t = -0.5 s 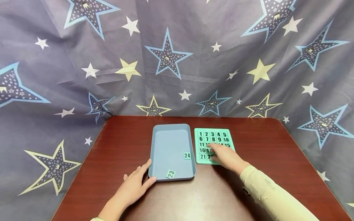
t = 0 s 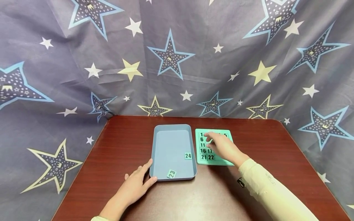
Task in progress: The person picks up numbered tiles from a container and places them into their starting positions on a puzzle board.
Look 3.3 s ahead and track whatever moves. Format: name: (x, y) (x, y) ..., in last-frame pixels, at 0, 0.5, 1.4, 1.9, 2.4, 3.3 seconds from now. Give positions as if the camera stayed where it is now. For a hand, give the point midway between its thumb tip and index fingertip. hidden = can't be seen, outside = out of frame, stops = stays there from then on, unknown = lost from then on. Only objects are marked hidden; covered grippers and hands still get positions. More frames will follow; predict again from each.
green number tile 23: (171, 174) (172, 174) (224, 147) (221, 158) (218, 158) hidden
right hand: (201, 140) (167, 169) (216, 144) (214, 155) (213, 154) (181, 151)

